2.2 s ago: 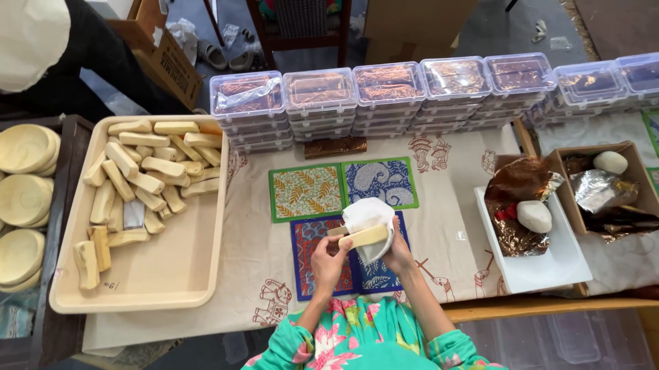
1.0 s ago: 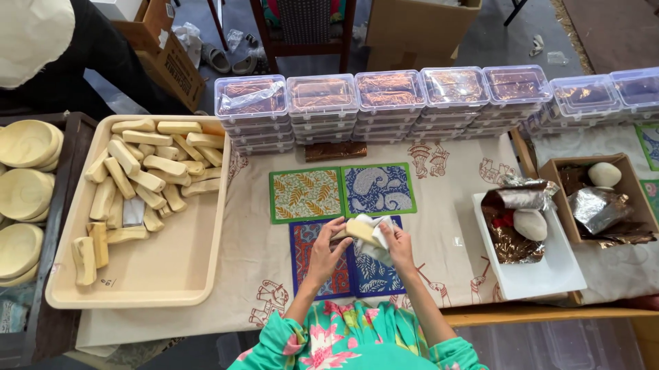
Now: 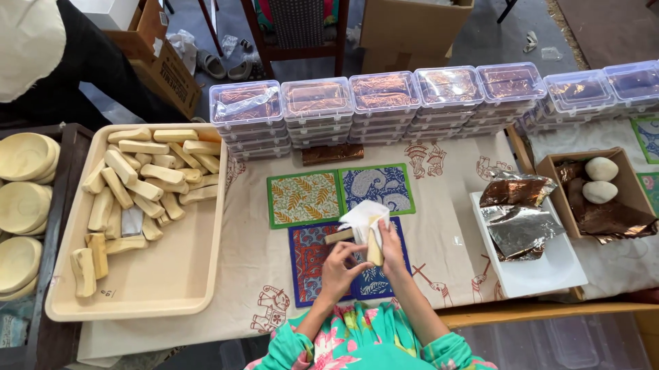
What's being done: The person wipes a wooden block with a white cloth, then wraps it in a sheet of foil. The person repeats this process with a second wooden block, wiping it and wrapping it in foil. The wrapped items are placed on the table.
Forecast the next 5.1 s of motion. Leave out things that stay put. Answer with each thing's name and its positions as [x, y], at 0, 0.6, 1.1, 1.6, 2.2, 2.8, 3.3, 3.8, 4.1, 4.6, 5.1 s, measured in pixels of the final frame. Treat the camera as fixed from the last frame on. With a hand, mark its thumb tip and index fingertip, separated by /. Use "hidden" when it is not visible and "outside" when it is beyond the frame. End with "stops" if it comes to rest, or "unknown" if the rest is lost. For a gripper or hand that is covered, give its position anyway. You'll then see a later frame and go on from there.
white cloth: [364, 217] [368, 219] [359, 218] [372, 226] [349, 224] [374, 215] [347, 231] [352, 239] [354, 238] [365, 229] [365, 229]
pale wooden block: [374, 247] [352, 234] [368, 238] [356, 233] [366, 214] [363, 220] stops
pale wooden block: [340, 235] hidden hidden hidden hidden [329, 234] [339, 236] [350, 221] [333, 230] [354, 220] [348, 236]
left hand: [370, 264]/[364, 244] [353, 242]/[346, 228] [375, 260]/[348, 224] [358, 239]/[349, 224] [359, 244]/[329, 222] [320, 244]/[319, 234] [339, 251]/[340, 237] [348, 251]/[323, 221] [340, 242]/[321, 209] [356, 254]/[338, 222] [347, 246]/[343, 226]
right hand: [383, 220]/[377, 217] [387, 215]/[375, 215] [378, 220]/[371, 213] [389, 219]/[376, 218] [367, 224]/[370, 211] [386, 216]/[379, 219] [357, 224]/[350, 209] [355, 230]/[357, 220] [355, 226]/[349, 226] [370, 221]/[373, 210] [368, 224]/[362, 225]

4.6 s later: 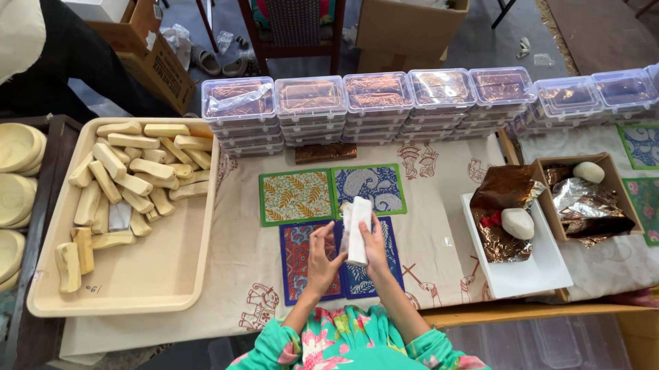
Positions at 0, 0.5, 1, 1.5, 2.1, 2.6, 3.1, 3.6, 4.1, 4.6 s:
white cloth: [358, 230] [358, 231] [347, 237] [370, 224] [339, 240] [376, 214] [271, 240] [225, 247] stops
pale wooden block: [357, 219] [357, 219] [357, 219] [357, 219] [357, 219] [357, 219] [357, 219] [356, 220] [357, 236] [371, 229]
pale wooden block: [347, 221] [341, 237] [339, 221] [349, 243] [325, 224] [346, 235] [346, 235] [343, 234] [343, 241] [316, 240]
left hand: [349, 256]/[331, 223] [340, 248]/[336, 227] [348, 252]/[321, 218] [351, 255]/[343, 237] [344, 248]/[309, 220] [324, 239]/[306, 224] [278, 234]/[265, 229] [283, 248]/[274, 237] [344, 254]/[339, 246] [319, 234]/[313, 235]
right hand: [363, 222]/[367, 212] [361, 226]/[355, 226] [353, 230]/[352, 220] [374, 221]/[369, 217] [339, 235]/[336, 228] [378, 215]/[376, 210] [332, 245]/[327, 231] [347, 238]/[359, 215] [342, 254]/[351, 237] [363, 233]/[365, 218]

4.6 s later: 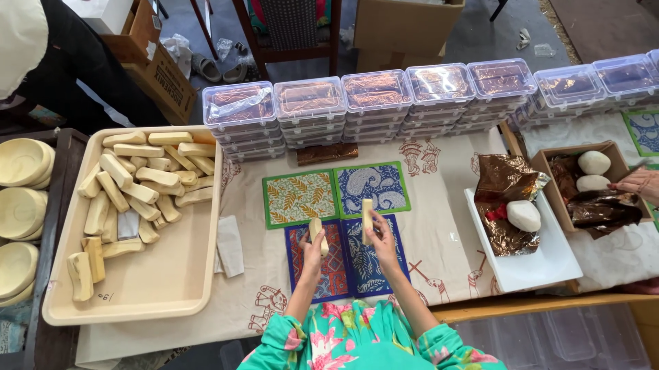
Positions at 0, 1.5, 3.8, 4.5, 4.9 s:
pale wooden block: [368, 221] [341, 227] stops
pale wooden block: [319, 236] [340, 232] [341, 230] stops
left hand: [322, 230]/[316, 231] [332, 239]/[331, 220] outside/[349, 349] [332, 235]/[334, 218] [332, 234]/[335, 218]
right hand: [365, 228]/[367, 212] [352, 237]/[347, 216] [354, 234]/[352, 218] [349, 238]/[347, 216] [447, 193]/[475, 176]

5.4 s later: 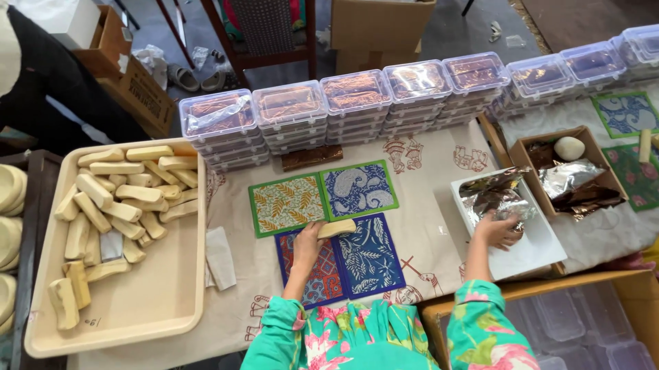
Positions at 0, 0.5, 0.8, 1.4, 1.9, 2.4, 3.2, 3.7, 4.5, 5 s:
pale wooden block: [337, 227] [336, 227] [337, 226] [337, 226] [336, 226] [338, 226] [346, 226] [341, 226] [334, 226] [375, 213]
pale wooden block: [337, 232] [336, 233] [337, 231] [337, 231] [336, 231] [339, 231] [347, 231] [342, 231] [334, 231] [367, 216]
copper and silver foil sheet: [498, 207] [492, 202] [503, 195] [500, 187] [504, 200] [522, 149] [317, 247] [333, 236] [283, 230] [298, 237]
left hand: [325, 241]/[325, 222] [325, 239]/[325, 222] [325, 240]/[325, 222] [326, 239]/[325, 222] [324, 239]/[325, 221] [326, 240]/[327, 221] [323, 237]/[316, 223] [333, 258]/[324, 240] [308, 254]/[269, 247] [308, 256]/[303, 235]
right hand: [495, 203]/[515, 208] [494, 209]/[515, 210] [518, 199]/[547, 193] [518, 186]/[520, 177] [532, 184]/[533, 176] [561, 154]/[571, 145] [364, 265]/[347, 248] [376, 228]/[388, 204] [343, 236]/[337, 218] [372, 225]/[377, 211]

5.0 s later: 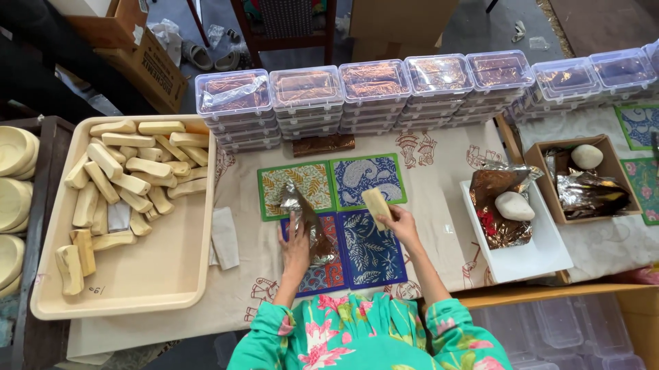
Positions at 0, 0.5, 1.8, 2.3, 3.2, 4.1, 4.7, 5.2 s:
pale wooden block: [380, 207] [335, 236] [347, 237] [343, 238] [349, 233] [344, 238] [344, 235] [350, 234]
pale wooden block: [373, 210] [327, 241] [346, 247] [346, 249] [351, 245] stops
copper and silver foil sheet: [304, 223] [317, 208] [325, 225] [322, 237] [326, 223] [327, 226] [330, 226] [324, 226]
left hand: [310, 245]/[306, 223] [342, 232]/[341, 227] [339, 254]/[335, 233] [329, 245]/[322, 237] [342, 254]/[342, 236] [338, 254]/[331, 230] [338, 251]/[332, 233] [336, 258]/[325, 247]
right hand: [377, 218]/[382, 205] [337, 247]/[330, 233] [352, 233]/[347, 223] [349, 253]/[351, 223] [356, 237]/[351, 221] [345, 227]/[342, 221] [365, 225]/[358, 211] [353, 249]/[352, 227]

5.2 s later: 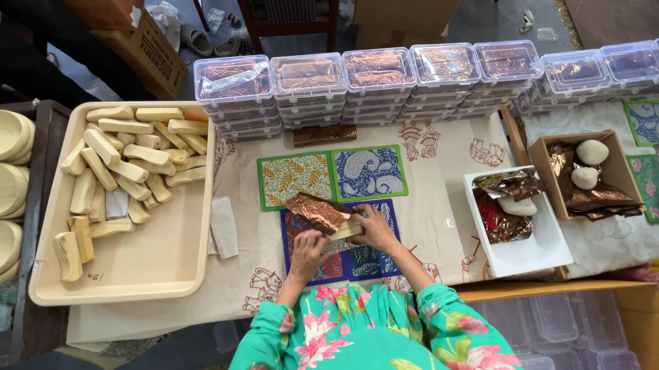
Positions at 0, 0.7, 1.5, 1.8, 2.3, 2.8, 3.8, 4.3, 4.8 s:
left hand: [334, 249]/[323, 238] [320, 243]/[315, 239] [327, 240]/[323, 230] [326, 235]/[322, 227] [320, 226]/[314, 225] [323, 223]/[317, 225] [324, 221]/[325, 217] [331, 236]/[328, 216] [335, 235]/[330, 214]
right hand: [350, 240]/[350, 218] [349, 250]/[351, 215] [348, 239]/[347, 217] [345, 232]/[351, 217] [347, 213]/[351, 212] [346, 215]/[350, 213] [339, 214]/[341, 209] [338, 211]/[339, 205] [349, 205]/[348, 196]

